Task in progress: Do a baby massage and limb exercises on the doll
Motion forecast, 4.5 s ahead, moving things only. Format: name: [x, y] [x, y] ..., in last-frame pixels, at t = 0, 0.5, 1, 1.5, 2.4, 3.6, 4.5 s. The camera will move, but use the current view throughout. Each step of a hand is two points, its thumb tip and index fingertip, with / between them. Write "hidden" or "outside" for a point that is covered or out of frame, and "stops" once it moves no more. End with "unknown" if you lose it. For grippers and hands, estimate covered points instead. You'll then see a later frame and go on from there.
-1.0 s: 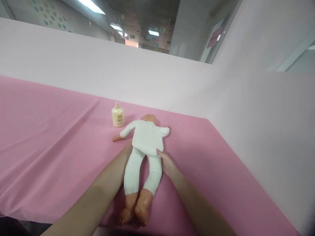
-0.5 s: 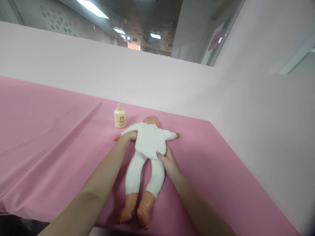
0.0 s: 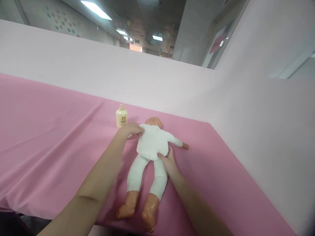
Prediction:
left hand: [140, 123]/[138, 126] [133, 119]/[133, 114] [156, 143]/[156, 133] [153, 146]/[157, 137] [146, 137]/[152, 134] [147, 137]/[148, 129] [147, 137]/[149, 129]
right hand: [158, 152]/[166, 142] [157, 152]/[163, 142] [147, 154]/[149, 140] [147, 137]/[144, 131] [145, 146]/[148, 134] [161, 137]/[165, 134] [162, 138]/[165, 134]

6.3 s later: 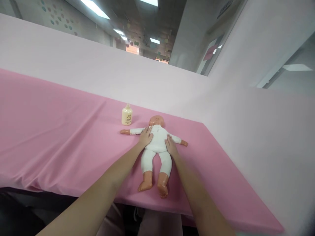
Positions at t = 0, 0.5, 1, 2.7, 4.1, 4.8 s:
left hand: [151, 133]/[152, 126] [151, 133]/[151, 126] [152, 134]/[152, 126] [164, 148]/[168, 136] [158, 138]/[160, 132] [158, 142]/[156, 142]
right hand: [165, 139]/[166, 134] [165, 138]/[167, 134] [165, 137]/[167, 135] [152, 137]/[153, 128] [161, 133]/[165, 128] [160, 142]/[156, 140]

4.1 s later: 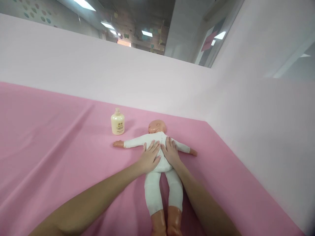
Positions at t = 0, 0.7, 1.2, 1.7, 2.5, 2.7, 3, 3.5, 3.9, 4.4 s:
left hand: [159, 154]/[160, 144] [159, 161]/[157, 159] [162, 161]/[158, 157] [155, 155]/[154, 158] [155, 148]/[156, 147] [154, 147]/[155, 146] [154, 147]/[156, 140] [154, 146]/[156, 141] [154, 145]/[157, 140] [157, 158]/[157, 155]
right hand: [162, 144]/[166, 137] [162, 161]/[157, 156] [164, 160]/[159, 156] [159, 154]/[156, 157] [163, 146]/[159, 145] [164, 145]/[161, 140] [166, 144]/[161, 142] [163, 144]/[161, 138] [163, 145]/[157, 141] [160, 156]/[153, 149]

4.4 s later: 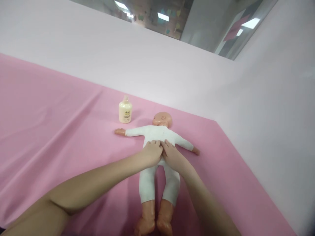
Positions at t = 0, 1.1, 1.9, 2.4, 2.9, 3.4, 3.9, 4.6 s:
left hand: [161, 152]/[161, 148] [156, 149]/[156, 150] [153, 140]/[159, 142] [157, 137]/[159, 135] [157, 137]/[158, 138] [160, 157]/[161, 154] [165, 150]/[162, 152] [161, 145]/[161, 144]
right hand: [164, 150]/[158, 142] [172, 149]/[163, 144] [168, 140]/[166, 134] [169, 138]/[165, 137] [169, 139]/[166, 132] [167, 152]/[162, 154] [166, 149]/[161, 151] [165, 144]/[161, 141]

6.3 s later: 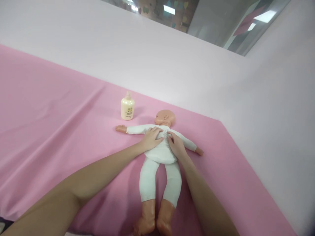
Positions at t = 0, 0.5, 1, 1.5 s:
left hand: [162, 137]/[163, 132] [161, 136]/[162, 133] [160, 135]/[161, 132] [157, 134]/[156, 125]
right hand: [169, 136]/[166, 132] [169, 136]/[168, 140] [168, 138]/[167, 129] [170, 137]/[172, 129]

